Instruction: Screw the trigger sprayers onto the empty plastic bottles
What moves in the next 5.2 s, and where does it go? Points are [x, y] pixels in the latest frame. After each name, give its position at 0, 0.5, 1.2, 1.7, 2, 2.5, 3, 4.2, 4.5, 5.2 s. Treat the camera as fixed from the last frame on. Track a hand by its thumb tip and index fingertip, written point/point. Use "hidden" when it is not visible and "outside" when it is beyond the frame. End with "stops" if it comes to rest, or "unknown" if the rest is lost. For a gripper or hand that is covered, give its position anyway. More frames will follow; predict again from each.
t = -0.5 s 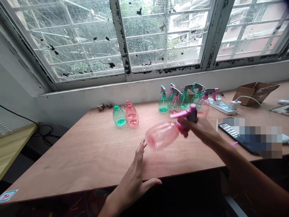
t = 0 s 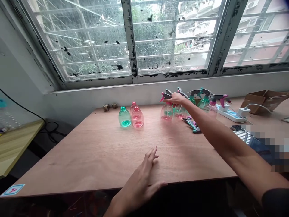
clear pink plastic bottle: [138, 118] [138, 118] [150, 148] [146, 149] [144, 149] [145, 147] [147, 150] [158, 161] [161, 159] [163, 158]
teal and grey trigger sprayer: [195, 127] [195, 127] [195, 127] [195, 150] [185, 149] stops
pink and grey trigger sprayer: [233, 155] [233, 155] [233, 155] [233, 155] [233, 155] [235, 160] [233, 160] [190, 169] [191, 167] [193, 168]
left hand: [164, 185]/[156, 147] [163, 180]/[155, 146] [152, 158]/[136, 138] [149, 158]/[131, 136] [147, 154]/[132, 137] [146, 154]/[134, 138] [148, 159]/[144, 144] [156, 173]/[145, 143] [157, 176]/[146, 142] [156, 172]/[150, 148]
right hand: [165, 103]/[167, 103] [137, 114]/[139, 102] [177, 134]/[175, 130] [188, 155]/[194, 153] [191, 149]/[192, 139] [230, 145]/[224, 149] [227, 140]/[219, 147] [178, 164]/[178, 163] [179, 159]/[179, 160] [182, 164]/[182, 163]

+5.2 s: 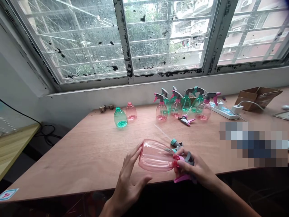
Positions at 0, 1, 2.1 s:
clear pink plastic bottle: [157, 157] [149, 190] [174, 116]
pink and grey trigger sprayer: [185, 166] [187, 206] [177, 100]
left hand: [149, 172]/[142, 148] [127, 183]/[144, 161] unknown
right hand: [174, 162]/[175, 162] outside/[172, 195] [171, 102]/[180, 104]

